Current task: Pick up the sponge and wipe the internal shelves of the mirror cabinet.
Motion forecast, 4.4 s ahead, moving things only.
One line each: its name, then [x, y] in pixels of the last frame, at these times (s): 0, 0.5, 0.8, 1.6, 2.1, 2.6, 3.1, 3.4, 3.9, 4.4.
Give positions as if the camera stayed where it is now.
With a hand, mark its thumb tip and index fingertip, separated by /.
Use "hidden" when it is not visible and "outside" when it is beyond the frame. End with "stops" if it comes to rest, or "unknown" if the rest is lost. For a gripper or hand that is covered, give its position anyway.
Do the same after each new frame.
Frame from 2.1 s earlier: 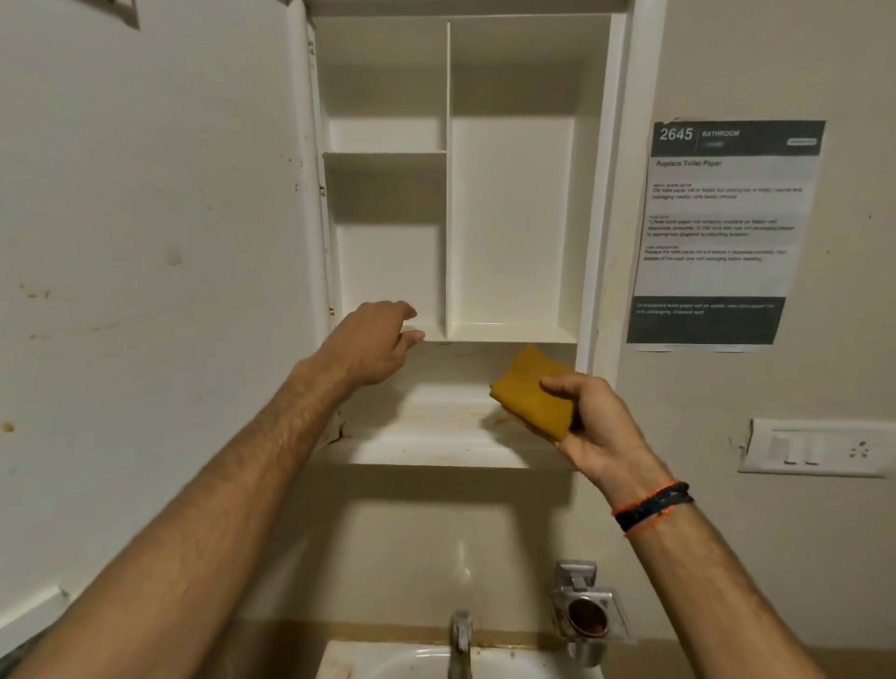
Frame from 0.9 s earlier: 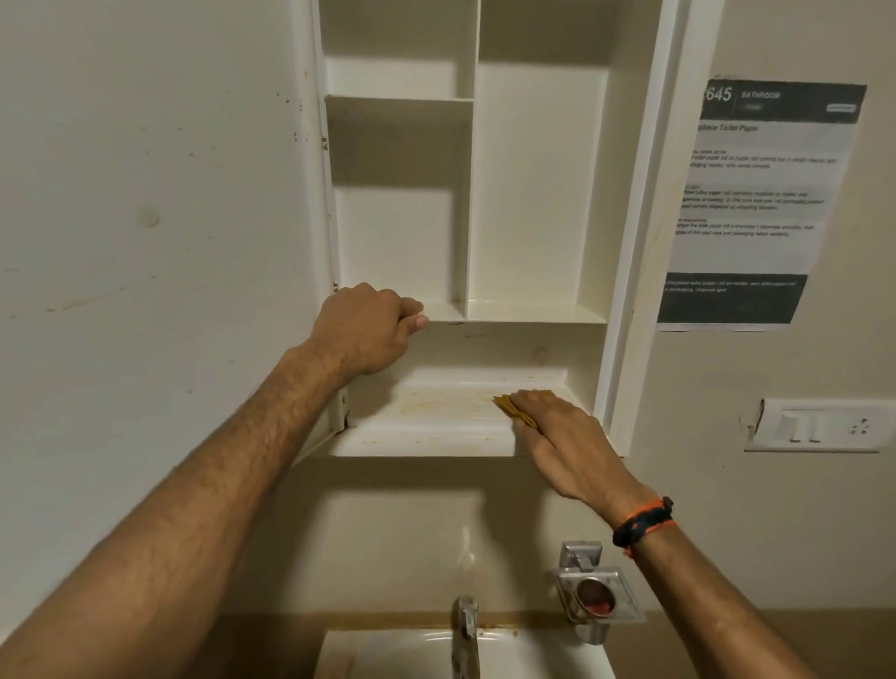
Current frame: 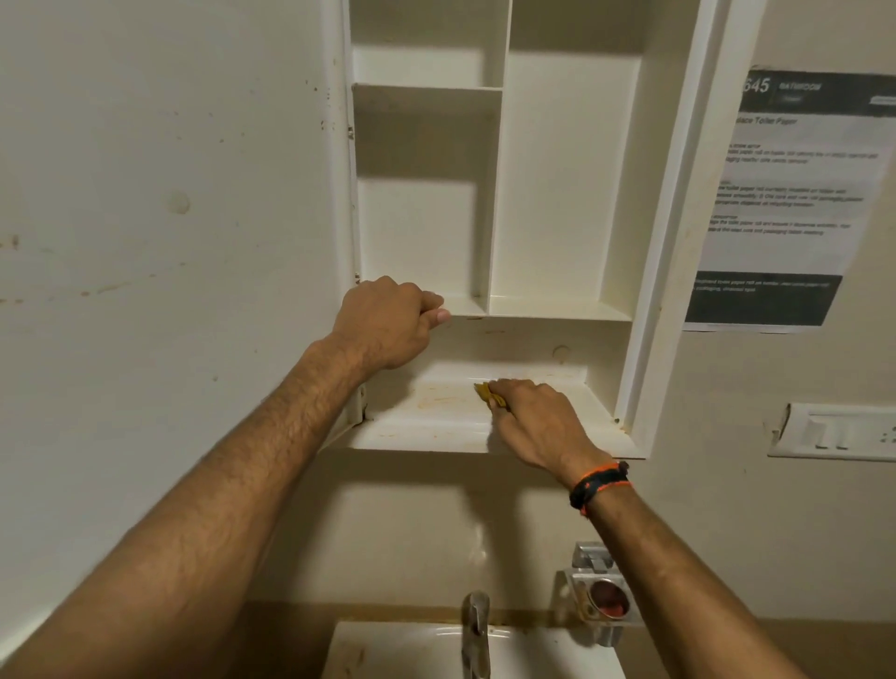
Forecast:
yellow folded sponge cloth: [490, 395] [464, 391] [455, 399] [424, 394] [403, 392] [384, 392] [379, 401] [404, 418] [534, 379] [551, 390]
left hand: [444, 302]/[427, 309] [443, 302]/[430, 308] [445, 301]/[431, 306] [445, 306]/[438, 304] [440, 303]/[438, 299] [442, 302]/[437, 301] [441, 300]/[439, 296] [438, 303]/[439, 294] [436, 307]/[441, 302] [432, 308]/[436, 295]
right hand: [499, 399]/[495, 395] [474, 392]/[470, 390] [464, 398]/[457, 395] [436, 396]/[431, 395] [413, 390]/[406, 388] [389, 392]/[381, 387] [382, 404]/[374, 405] [422, 427]/[388, 398] [538, 373]/[540, 354] [557, 382]/[559, 359]

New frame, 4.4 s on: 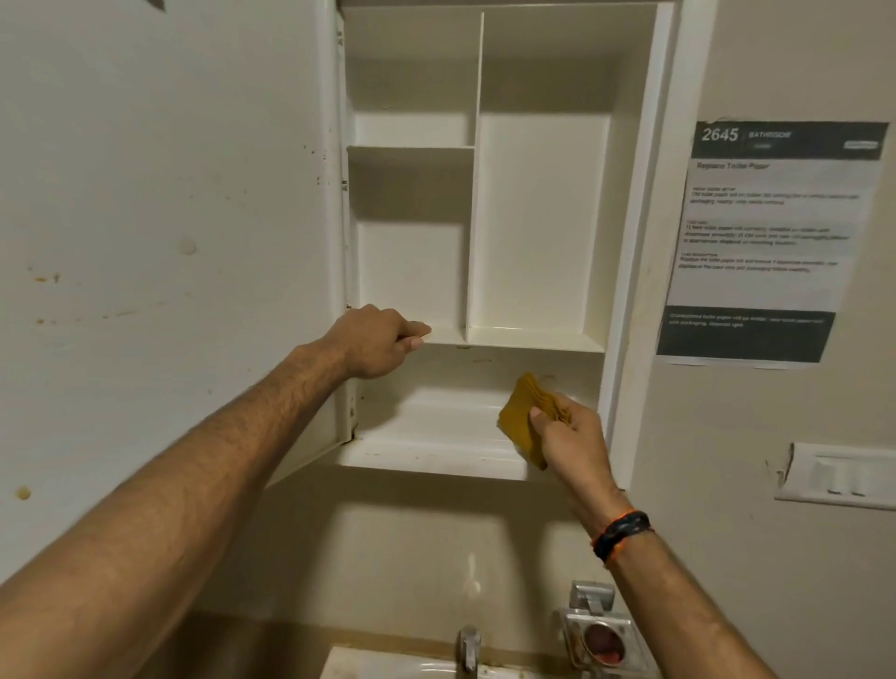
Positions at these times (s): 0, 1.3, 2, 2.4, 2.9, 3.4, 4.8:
yellow folded sponge cloth: [529, 417] [480, 349] [529, 353] [546, 378] [495, 389] [442, 400] [434, 349]
right hand: [533, 410]/[539, 388] [465, 384]/[476, 347] [541, 388]/[523, 367] [550, 402]/[542, 393] [520, 404]/[525, 404] [450, 394]/[429, 391] [444, 364]/[429, 341]

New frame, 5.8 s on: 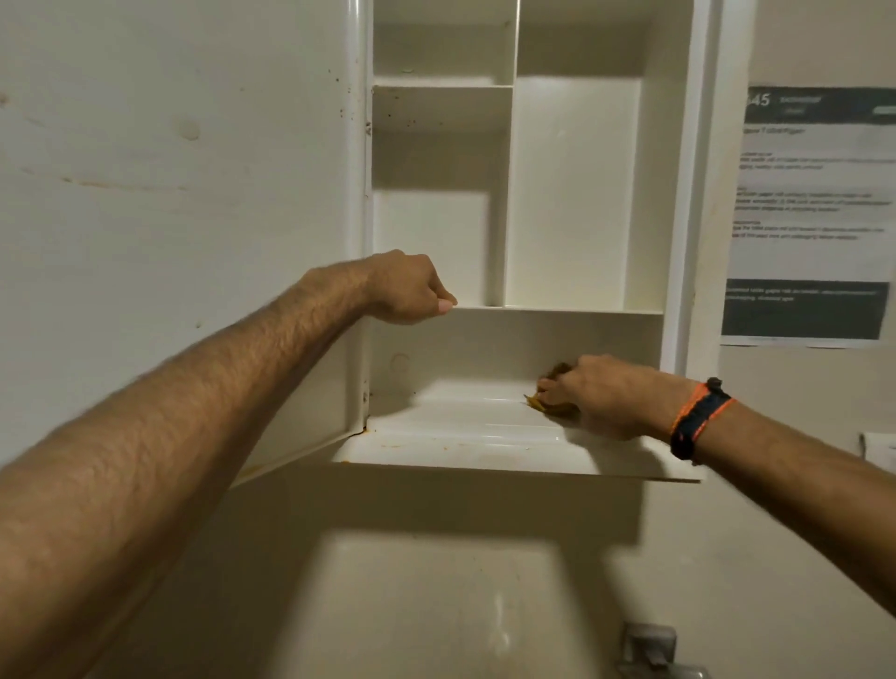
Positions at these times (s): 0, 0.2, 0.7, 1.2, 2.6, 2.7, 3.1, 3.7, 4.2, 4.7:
yellow folded sponge cloth: [549, 395] [517, 348] [541, 404] [564, 366] [583, 437] [597, 425] [614, 401] [621, 440] [645, 456] [580, 457]
left hand: [450, 298]/[450, 297] [449, 298]/[451, 297] [445, 298]/[454, 297] [444, 296]/[452, 295] [440, 298]/[443, 308] [440, 300]/[442, 310] [520, 436]/[518, 391] [489, 514]/[452, 478] [484, 546]/[453, 479] [473, 546]/[448, 482]
right hand: [551, 409]/[550, 413] [557, 364]/[506, 343] [557, 406]/[555, 420] [589, 393]/[553, 365] [637, 482]/[571, 419] [639, 460]/[580, 401] [667, 471]/[614, 384] [671, 506]/[606, 430] [702, 504]/[626, 447] [621, 491]/[558, 454]

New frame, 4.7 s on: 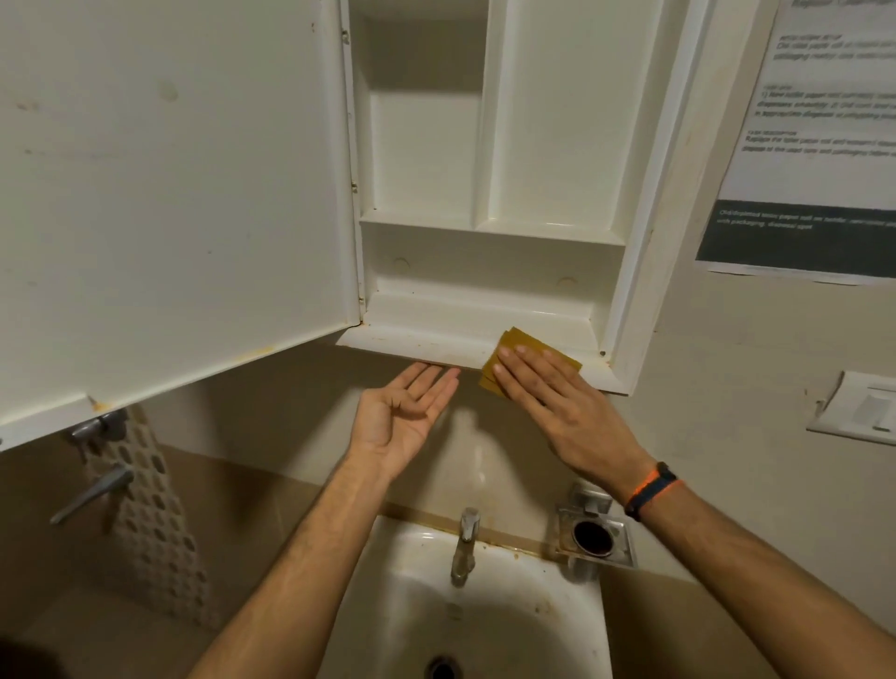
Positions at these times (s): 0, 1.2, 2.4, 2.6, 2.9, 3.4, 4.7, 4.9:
yellow folded sponge cloth: [525, 364] [452, 346] [413, 355] [374, 350] [369, 345] [328, 340] [343, 364] [340, 356]
left hand: [424, 416]/[426, 368] [358, 409]/[366, 356] [284, 365]/[340, 352] [281, 367]/[342, 352] [269, 363]/[333, 343] [270, 367]/[331, 342] [262, 357]/[332, 333] [258, 353]/[332, 334]
right hand: [551, 394]/[507, 359] [470, 384]/[432, 342] [433, 393]/[405, 340] [364, 381]/[375, 334] [400, 381]/[366, 343] [324, 370]/[324, 342] [341, 375]/[346, 349] [351, 365]/[340, 345]

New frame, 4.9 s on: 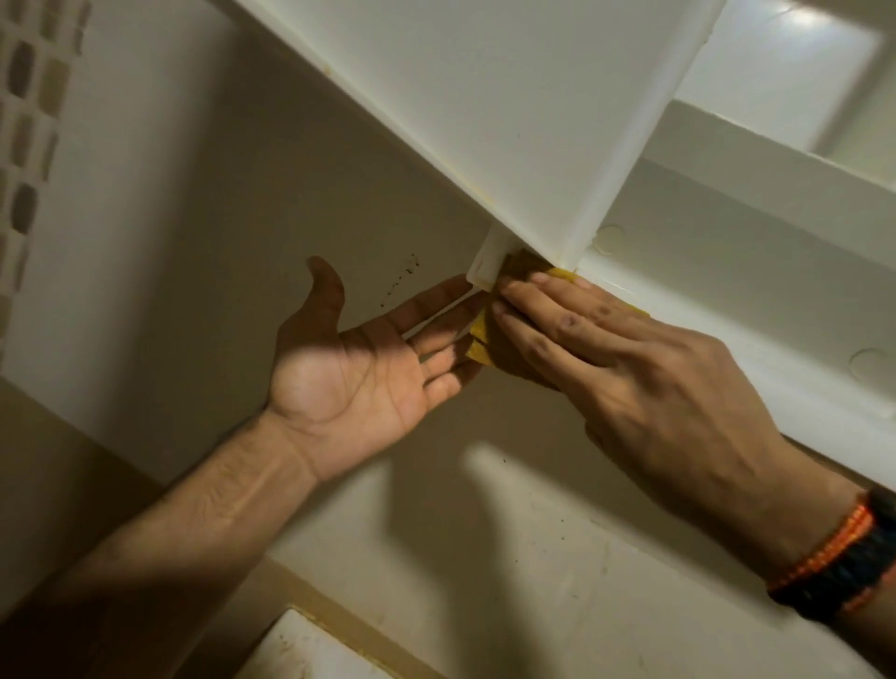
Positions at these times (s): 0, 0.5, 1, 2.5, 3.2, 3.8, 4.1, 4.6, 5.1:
yellow folded sponge cloth: [535, 315] [544, 324] [552, 330] [785, 422] outside outside outside outside outside
left hand: [339, 258]/[468, 289] [327, 242]/[476, 289] [328, 233]/[474, 292] [494, 318]/[561, 357] [685, 406]/[693, 454] [825, 479]/[781, 497] [843, 493]/[807, 505] [853, 474]/[823, 508] outside/[843, 498]
right hand: [579, 333]/[523, 299] [600, 336]/[525, 310] [598, 335]/[522, 313] [849, 447]/[754, 384] outside outside outside outside outside

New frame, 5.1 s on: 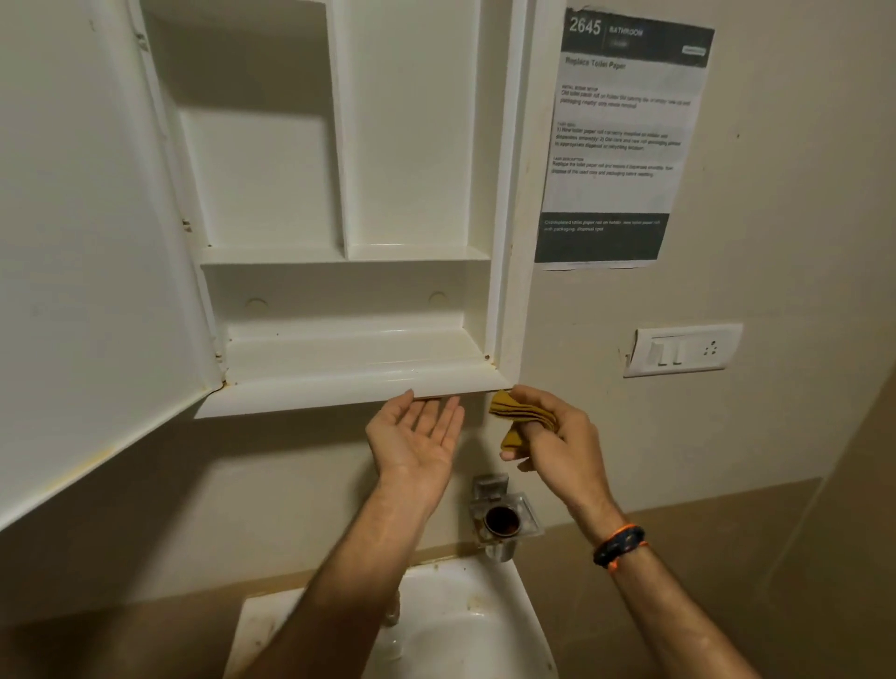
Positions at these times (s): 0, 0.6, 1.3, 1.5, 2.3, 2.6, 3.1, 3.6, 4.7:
yellow folded sponge cloth: [519, 419] [526, 393] outside outside outside outside [526, 18] [526, 41] [506, 250]
left hand: [421, 394]/[431, 395] [456, 413]/[464, 408] [508, 77]/[489, 1] [513, 16]/outside [500, 54]/outside [496, 109]/[506, 4] [489, 159]/[499, 58] [479, 211]/[491, 119] [455, 280]/[485, 195]
right hand: [530, 426]/[510, 387] [523, 389]/[517, 369] outside outside outside outside [556, 64]/outside [571, 87]/[533, 0] [542, 285]/[509, 224]

